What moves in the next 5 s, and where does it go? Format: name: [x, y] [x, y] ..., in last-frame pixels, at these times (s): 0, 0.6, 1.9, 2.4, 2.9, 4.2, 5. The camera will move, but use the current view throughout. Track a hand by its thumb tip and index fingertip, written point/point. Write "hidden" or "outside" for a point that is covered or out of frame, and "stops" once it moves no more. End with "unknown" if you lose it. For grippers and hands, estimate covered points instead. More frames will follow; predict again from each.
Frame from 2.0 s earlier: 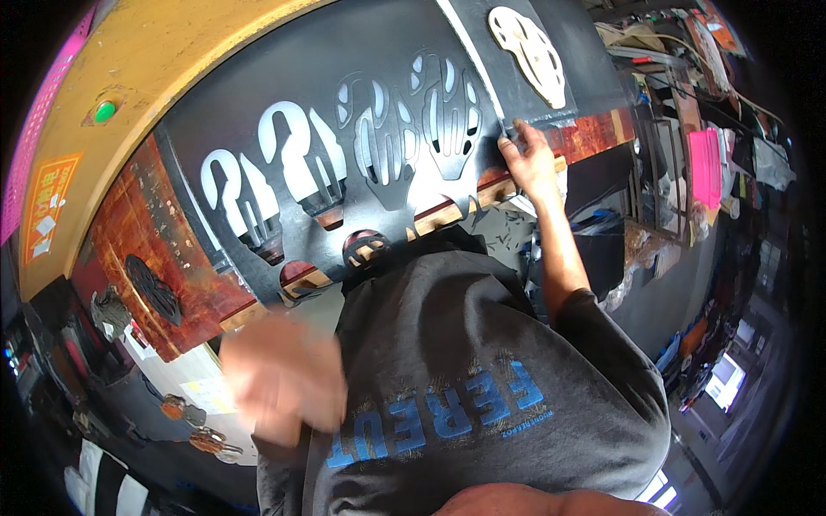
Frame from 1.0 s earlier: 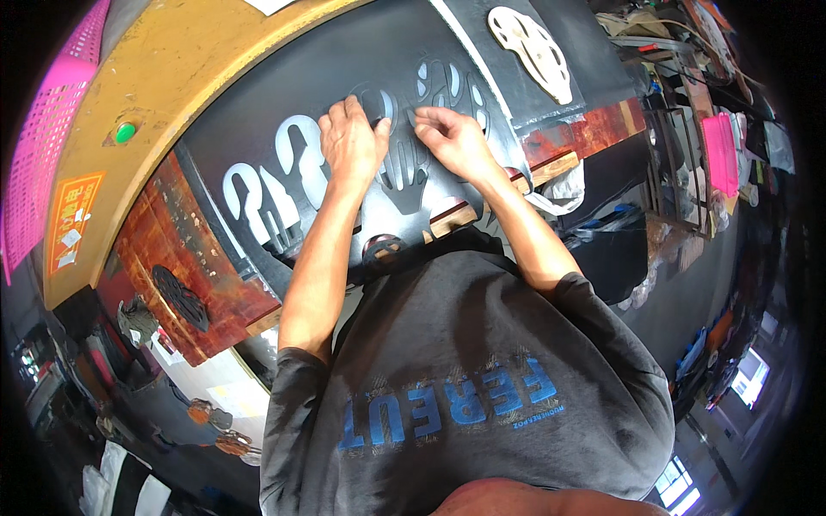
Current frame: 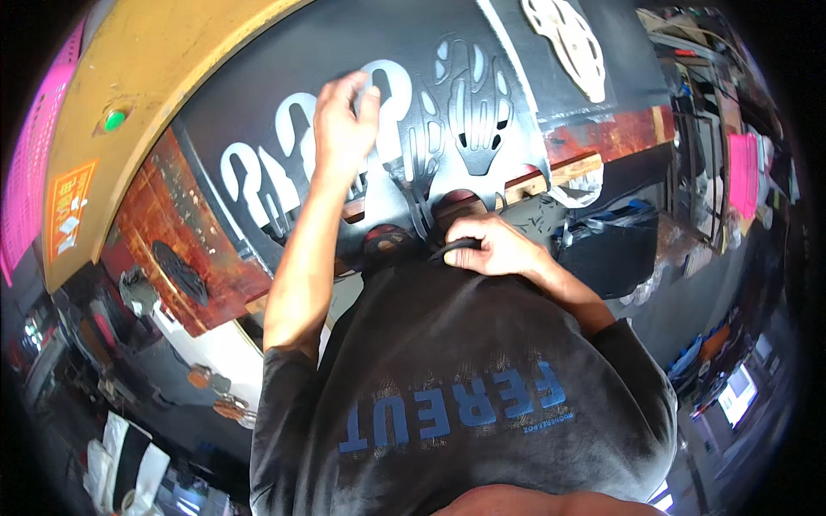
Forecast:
black die-cut lattice piece: [419, 200] [431, 196] [429, 188] [429, 180] [435, 173] [431, 187] [431, 169]
left hand: [372, 90]/[365, 76] [418, 149]/[420, 159] [411, 161]/[417, 157] [422, 134]/[410, 128] [436, 127]/[420, 148] [429, 171]/[423, 166] [440, 120]/[428, 130]
right hand: [453, 261]/[458, 250] [494, 216]/[510, 198] [428, 178]/[433, 140] [418, 111]/[422, 107] [427, 99]/[430, 108] [434, 133]/[428, 127] [428, 2]/[423, 5]

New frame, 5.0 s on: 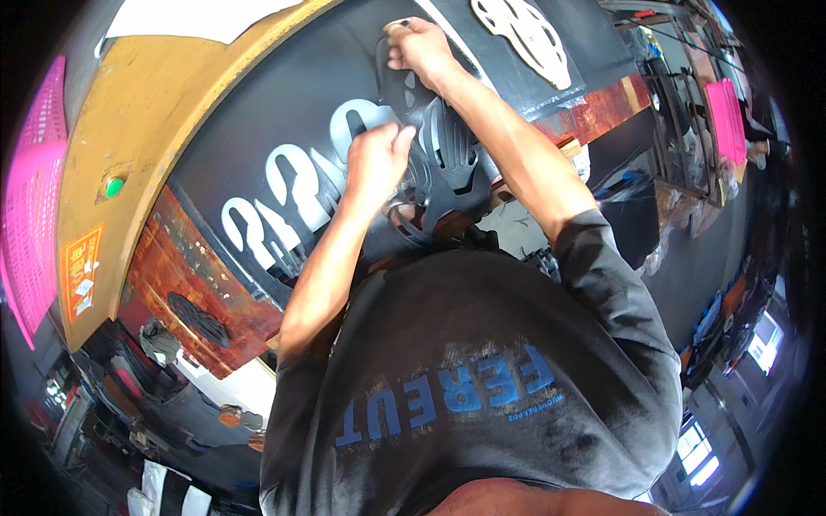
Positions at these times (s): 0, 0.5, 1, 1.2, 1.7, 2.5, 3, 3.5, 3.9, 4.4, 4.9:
black die-cut lattice piece: [413, 191] [402, 205] [411, 205] [408, 203] [404, 207] [412, 194] [418, 209] [422, 212] [421, 208] [420, 202] [414, 207]
black forked scrap: [385, 62] [382, 67] [373, 82] stops
left hand: [415, 140]/[407, 152] [380, 163]/[394, 162] [413, 160]/[410, 164] [413, 157]/[413, 155] [414, 153]/[411, 167] [333, 144]/[315, 127] [418, 196]/[417, 206] [415, 194]/[417, 202] [429, 178]/[421, 188] [419, 179]/[416, 176] [407, 234]/[420, 215]
right hand: [382, 29]/[378, 32] [403, 31]/[399, 33] [425, 170]/[422, 172] [423, 170]/[422, 169] [419, 165]/[416, 163] [425, 168]/[427, 163] [440, 190]/[440, 176] [437, 215]/[437, 211] [459, 178]/[452, 170] [422, 159]/[413, 163] [415, 157]/[407, 162]

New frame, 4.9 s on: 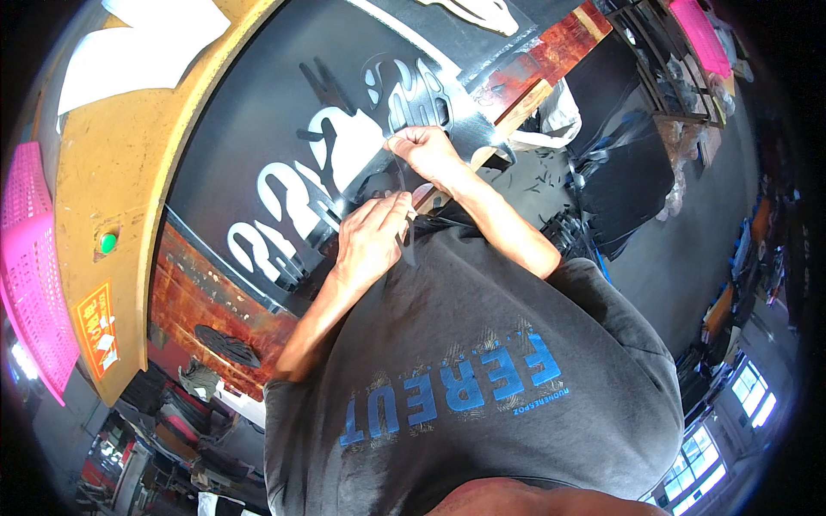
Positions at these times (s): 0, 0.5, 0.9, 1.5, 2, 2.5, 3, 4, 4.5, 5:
teal-handled scissors: hidden hidden hidden hidden outside [454, 250] [439, 241] [411, 227] [408, 213] [408, 208]
black die-cut lattice piece: [400, 187] [396, 158] [396, 156] [398, 158] [410, 170] [397, 193] [394, 200] [384, 200] stops
left hand: [398, 215]/[405, 192] [404, 179]/[398, 179] [407, 179]/[403, 185] [412, 180]/[397, 182] [416, 173]/[414, 174] [397, 164]/[402, 169] [401, 185]/[398, 182] [394, 172]/[385, 167] [392, 173]/[385, 175] [392, 174]/[387, 185]
right hand: [390, 138]/[385, 146] [401, 133]/[398, 138] [414, 143]/[411, 141] unknown

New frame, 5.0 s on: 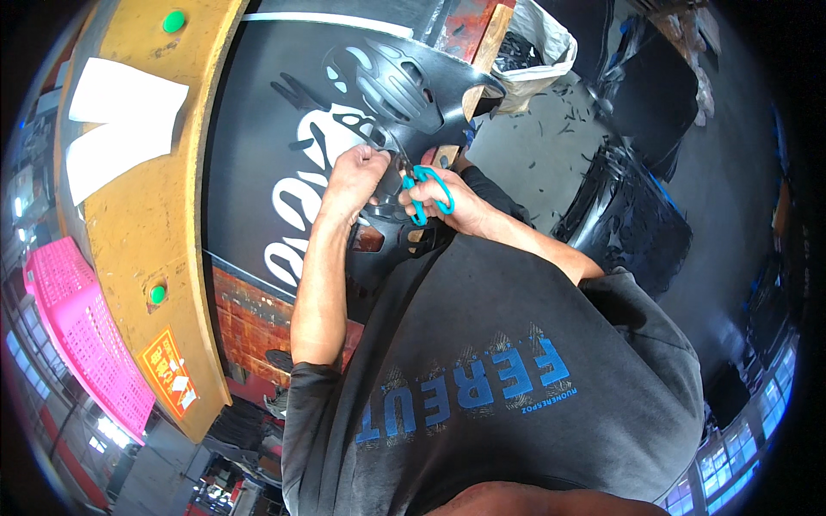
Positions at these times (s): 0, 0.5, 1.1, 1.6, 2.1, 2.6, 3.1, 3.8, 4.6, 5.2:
right hand: [412, 193]/[401, 183] [412, 191]/[398, 179] [422, 184]/[409, 176] [426, 178]/[408, 171] [423, 179]/[406, 173] [421, 184]/[406, 172] [418, 185]/[403, 174] [422, 179]/[406, 174] [424, 172]/[403, 170] [411, 180]/[400, 178]

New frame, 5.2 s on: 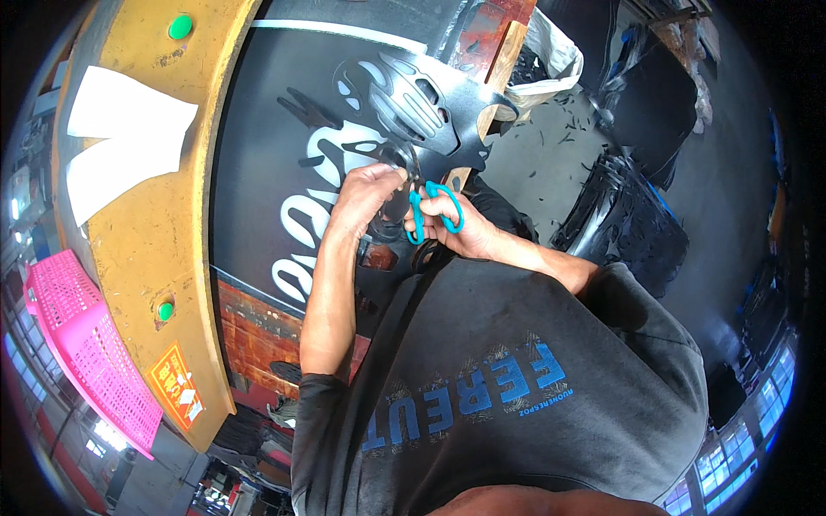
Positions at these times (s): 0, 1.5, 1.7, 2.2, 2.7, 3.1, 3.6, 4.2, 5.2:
teal-handled scissors: [423, 196] [417, 194] [421, 195] [424, 193] [426, 192] [424, 190] [424, 188] [425, 187] [444, 159]
left hand: [407, 171]/[409, 183] [402, 172]/[405, 183] [400, 172]/[403, 183] [397, 173]/[401, 183] [394, 172]/[397, 182] [393, 169]/[399, 180] [392, 168]/[397, 181] [392, 168]/[401, 179] [377, 173]/[381, 188]
right hand: [425, 202]/[412, 199] [419, 195]/[403, 191] [421, 193]/[405, 190] [419, 195]/[405, 192] [420, 196]/[407, 192] [416, 194]/[405, 192] [415, 192]/[404, 189] [415, 191]/[405, 188] [427, 162]/[418, 151]

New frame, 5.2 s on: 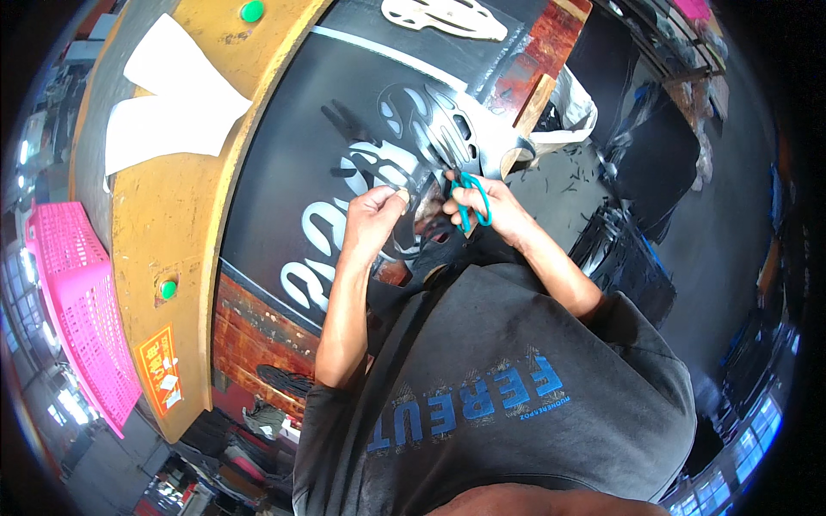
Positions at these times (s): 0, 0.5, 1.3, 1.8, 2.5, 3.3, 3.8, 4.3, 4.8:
teal-handled scissors: [465, 191] [417, 165] [356, 89] outside outside outside outside hidden hidden
black die-cut lattice piece: [408, 213] [362, 207] [350, 219] [346, 332] [284, 342] [226, 356] [235, 391] [274, 380] [274, 380]
left hand: [405, 194]/[406, 208] [367, 197]/[374, 210] [348, 227]/[354, 221] [355, 323]/[349, 304] [294, 345]/[309, 336] [358, 373]/[355, 365] [372, 379]/[369, 370] [320, 368]/[307, 385] [292, 360]/[278, 367]
right hand: [453, 191]/[443, 180] [413, 191]/[392, 148] [379, 103]/[305, 74] outside outside [206, 363]/[211, 354] [249, 393]/[246, 397] [326, 354]/[313, 353] [436, 124]/[425, 111]

